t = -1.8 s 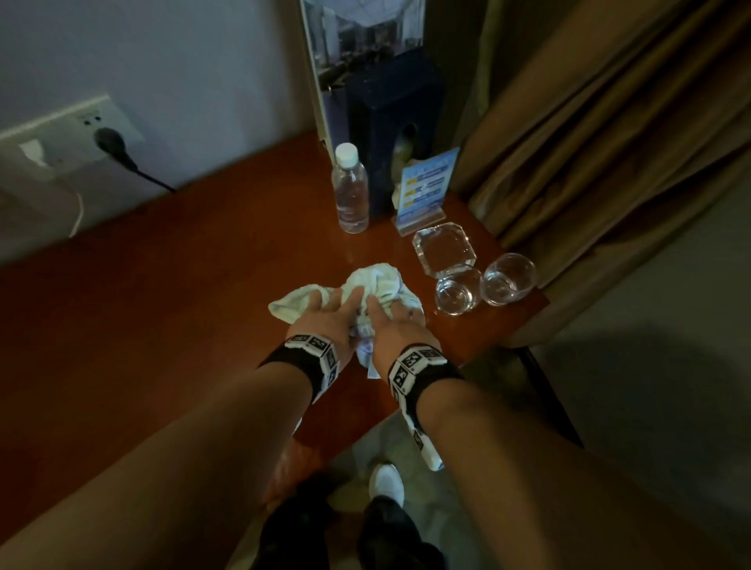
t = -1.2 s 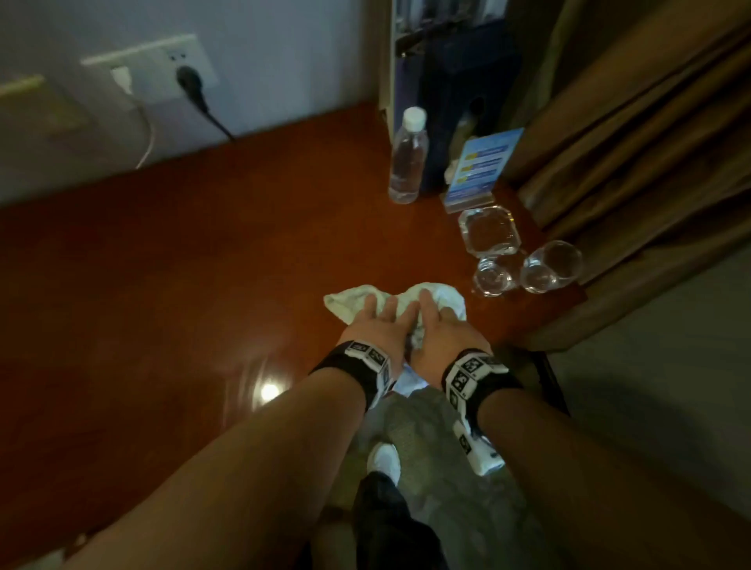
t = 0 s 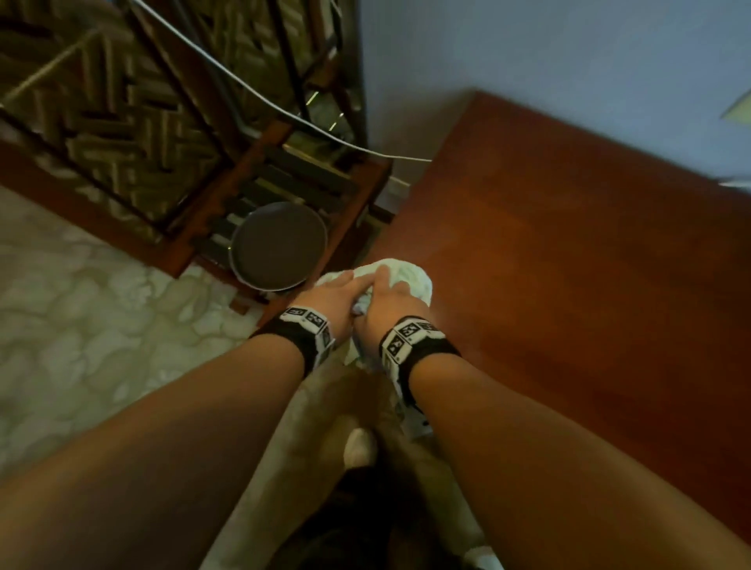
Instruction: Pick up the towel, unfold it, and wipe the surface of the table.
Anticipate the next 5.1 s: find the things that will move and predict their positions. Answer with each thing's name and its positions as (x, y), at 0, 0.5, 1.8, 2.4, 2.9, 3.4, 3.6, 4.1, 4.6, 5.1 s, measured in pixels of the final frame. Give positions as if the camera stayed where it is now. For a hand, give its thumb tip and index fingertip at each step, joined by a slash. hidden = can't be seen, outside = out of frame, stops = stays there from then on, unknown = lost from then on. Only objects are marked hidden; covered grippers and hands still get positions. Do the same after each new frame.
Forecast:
pale crumpled towel: (373, 288) (606, 427) (464, 206) (512, 142) (544, 99) (684, 134) outside (675, 167) (506, 196) (494, 300)
left hand: (361, 314)/(378, 269) (551, 419)/(575, 376) (433, 237)/(450, 202) (476, 176)/(496, 141) (504, 124)/(499, 98) (633, 164)/(636, 149) (699, 201)/(703, 176) (629, 193)/(623, 184) (484, 218)/(483, 206) (458, 318)/(478, 292)
right hand: (365, 319)/(386, 265) (561, 434)/(578, 375) (449, 238)/(466, 199) (494, 175)/(515, 143) (524, 131)/(547, 114) (653, 172)/(678, 158) (720, 214)/(748, 195) (643, 209)/(665, 183) (503, 234)/(525, 202) (510, 360)/(526, 291)

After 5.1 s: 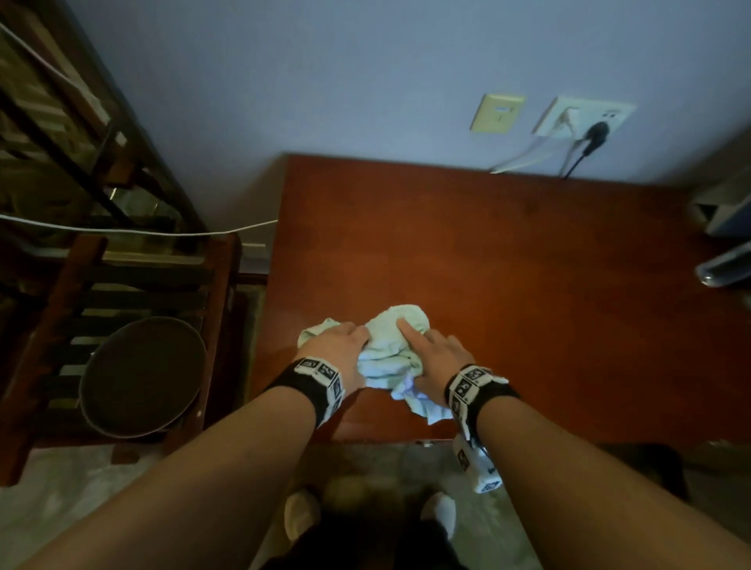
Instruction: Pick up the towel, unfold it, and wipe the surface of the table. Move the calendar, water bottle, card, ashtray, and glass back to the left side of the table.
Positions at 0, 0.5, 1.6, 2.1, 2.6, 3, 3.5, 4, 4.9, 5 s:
pale crumpled towel: (381, 350) (452, 371) (536, 411) hidden hidden hidden hidden hidden hidden hidden
left hand: (361, 372)/(366, 339) (419, 402)/(421, 340) (573, 248)/(506, 198) outside unknown
right hand: (417, 382)/(402, 319) (457, 396)/(459, 337) (603, 294)/(604, 218) outside unknown

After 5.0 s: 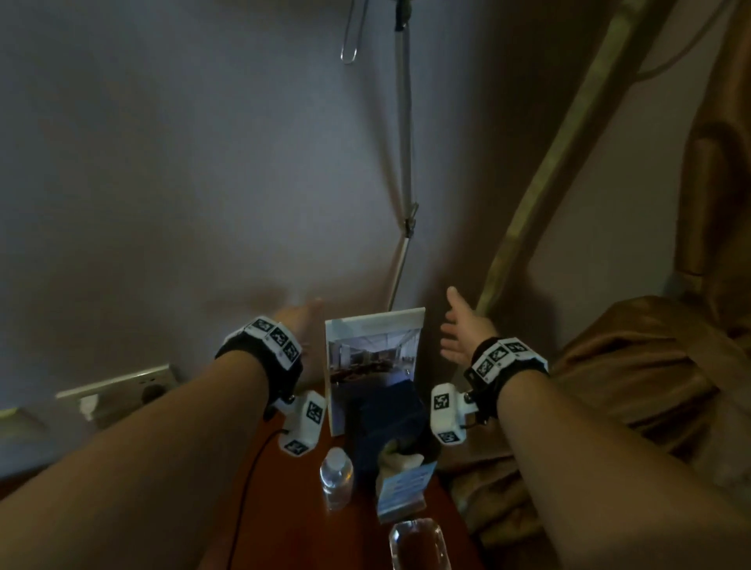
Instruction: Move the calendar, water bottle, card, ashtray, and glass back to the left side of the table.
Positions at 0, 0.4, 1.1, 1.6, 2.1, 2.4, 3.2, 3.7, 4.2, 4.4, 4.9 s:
standing desk calendar: (373, 370) (373, 370) (377, 365) (370, 363) (280, 367) (246, 398) (250, 404) (258, 402) (261, 410) stops
left hand: (321, 298)/(321, 324) (330, 294)/(319, 320) (338, 295)/(332, 328) (338, 297)/(334, 329) (240, 318)/(238, 333) (209, 340)/(200, 363) (187, 349)/(222, 387) (195, 349)/(228, 387) (140, 286)/(157, 328) (164, 255)/(177, 282) (307, 270)/(288, 283)
right hand: (447, 290)/(445, 316) (422, 277)/(427, 304) (415, 283)/(416, 312) (400, 292)/(404, 313) (309, 290)/(313, 305) (273, 322)/(276, 337) (281, 322)/(286, 349) (290, 319)/(294, 348) (306, 260)/(328, 296) (327, 232)/(357, 268) (457, 226)/(460, 263)

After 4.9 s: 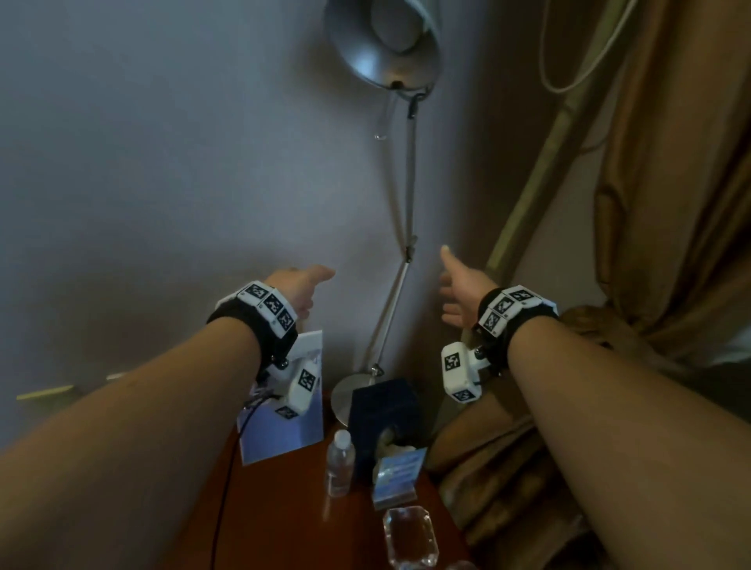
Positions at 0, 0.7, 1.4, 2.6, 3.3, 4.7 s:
clear water bottle with white cap: (340, 464) (340, 464) (339, 463) (319, 472) (221, 498) (30, 472)
small blue card in acrylic stand: (398, 477) (398, 477) (395, 477) (385, 481) (321, 476) (151, 485)
left hand: (334, 270)/(316, 283) (369, 407)/(352, 415) (344, 436)/(333, 424) (323, 453)/(315, 447) (229, 474)/(206, 478) (37, 450)/(27, 449)
right hand: (440, 243)/(444, 276) (449, 393)/(448, 403) (412, 437)/(416, 430) (403, 458)/(392, 455) (332, 448)/(335, 443) (146, 459)/(146, 458)

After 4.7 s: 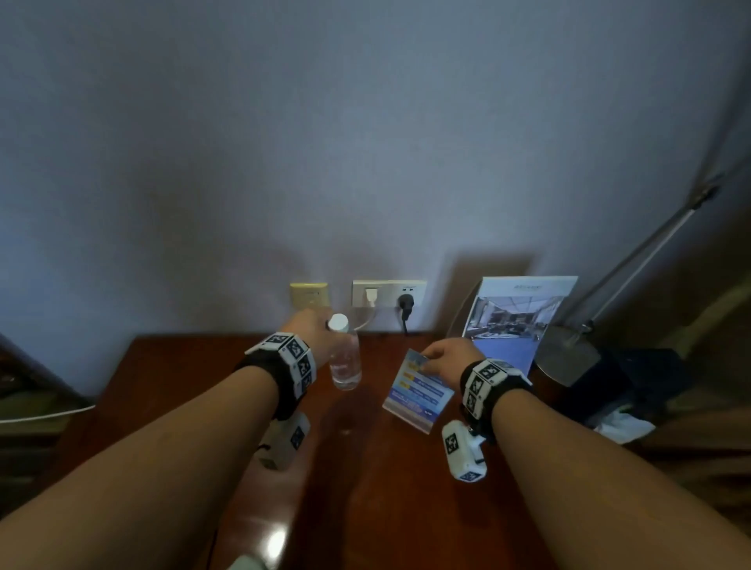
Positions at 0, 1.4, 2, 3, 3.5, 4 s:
clear water bottle with white cap: (344, 355) (372, 334) (367, 337) stops
small blue card in acrylic stand: (419, 390) (403, 339) (405, 341) (410, 337) stops
left hand: (357, 339)/(348, 337) (383, 322)/(376, 317) (376, 327)/(367, 315) (429, 267)/(402, 264) (603, 291)/(573, 306) (724, 359)/(659, 366)
right hand: (421, 367)/(418, 366) (407, 319)/(402, 325) (409, 323)/(403, 324) (478, 298)/(490, 287) outside outside

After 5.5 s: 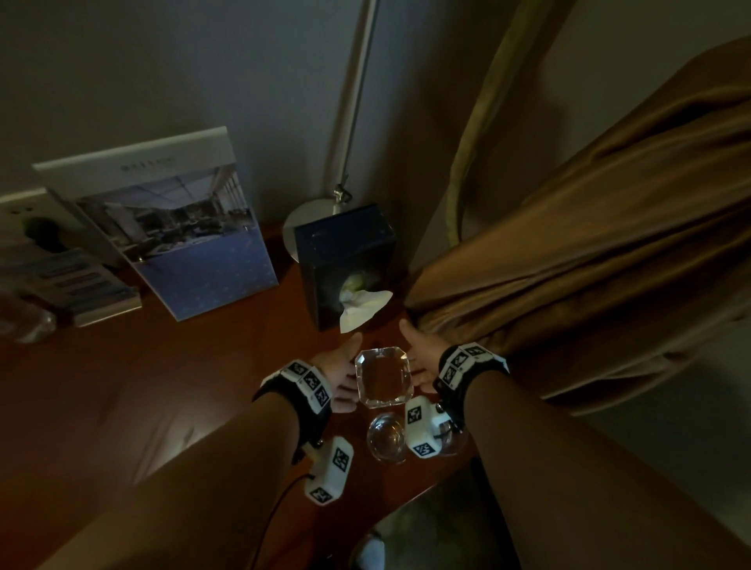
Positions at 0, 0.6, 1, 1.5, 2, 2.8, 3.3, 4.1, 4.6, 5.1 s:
square glass ashtray: (384, 376) (362, 345) (164, 384) outside outside outside outside outside outside hidden
left hand: (365, 335)/(366, 376) (338, 337)/(335, 348) (105, 419)/(109, 406) outside outside outside outside outside unknown
right hand: (402, 316)/(408, 347) (389, 342)/(384, 332) (203, 370)/(192, 348) outside outside outside outside outside outside outside

